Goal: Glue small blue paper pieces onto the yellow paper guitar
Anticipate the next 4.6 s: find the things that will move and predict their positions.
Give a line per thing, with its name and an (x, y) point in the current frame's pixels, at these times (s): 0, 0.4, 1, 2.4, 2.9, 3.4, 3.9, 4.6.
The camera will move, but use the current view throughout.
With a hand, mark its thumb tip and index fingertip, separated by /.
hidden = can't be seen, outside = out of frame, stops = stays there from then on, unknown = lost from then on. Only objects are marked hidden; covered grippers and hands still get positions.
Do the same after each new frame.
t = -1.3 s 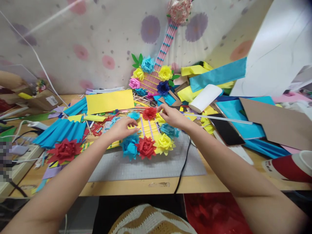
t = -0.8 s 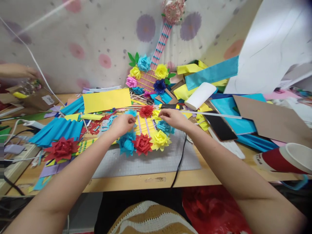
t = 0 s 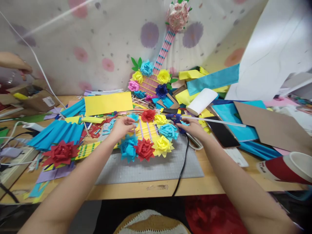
dark blue hot glue gun: (179, 122) (185, 111) (161, 116) (158, 114) (158, 115) (185, 111) (182, 114) (176, 120)
left hand: (139, 127)/(135, 122) (140, 125)/(136, 123) (141, 124)/(137, 123) (141, 124)/(137, 122) (141, 123)/(136, 122) (140, 121)/(135, 119) (139, 123)/(137, 116) (137, 125)/(139, 97)
right hand: (177, 124)/(181, 122) (180, 114)/(182, 114) (157, 122)/(158, 118) (155, 120)/(158, 120) (154, 122)/(155, 119) (177, 114)/(179, 114) unknown

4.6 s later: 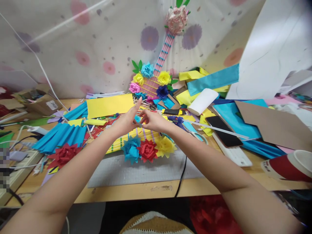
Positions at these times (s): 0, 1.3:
left hand: (139, 126)/(141, 99) (138, 114)/(137, 107)
right hand: (143, 126)/(140, 118) (149, 122)/(149, 122)

